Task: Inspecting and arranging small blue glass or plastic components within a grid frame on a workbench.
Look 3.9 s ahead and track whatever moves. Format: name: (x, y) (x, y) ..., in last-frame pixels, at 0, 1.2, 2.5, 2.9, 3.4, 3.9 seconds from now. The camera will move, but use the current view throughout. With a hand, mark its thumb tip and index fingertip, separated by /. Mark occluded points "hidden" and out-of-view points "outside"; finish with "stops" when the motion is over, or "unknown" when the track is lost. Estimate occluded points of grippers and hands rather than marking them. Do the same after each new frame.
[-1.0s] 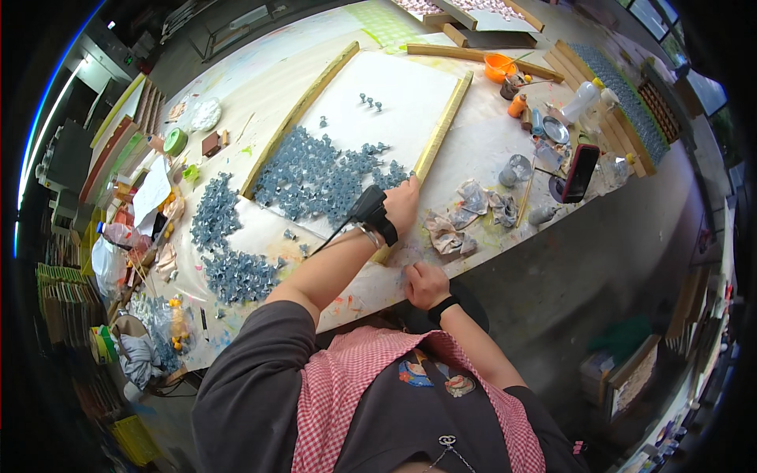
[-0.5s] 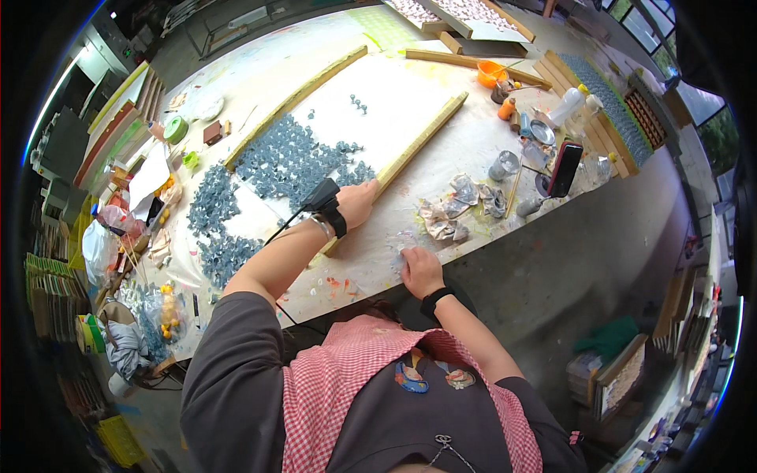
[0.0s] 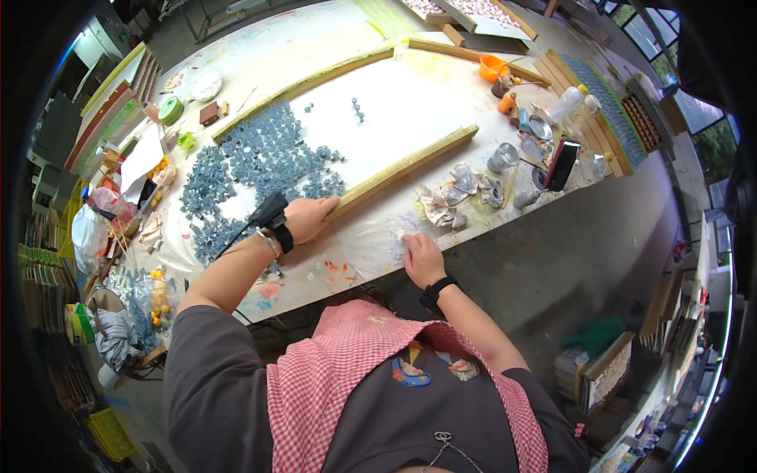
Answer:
bunch of small blue components: (305, 175) (305, 175) (281, 200) (270, 199) (262, 196) (217, 197)
left hand: (326, 221)/(335, 204) (366, 126)/(343, 112) (258, 185)/(252, 186) (284, 183)/(271, 175) (319, 187)/(319, 168) (249, 188)/(243, 184)
right hand: (409, 251)/(408, 240) (411, 233)/(414, 233) stops

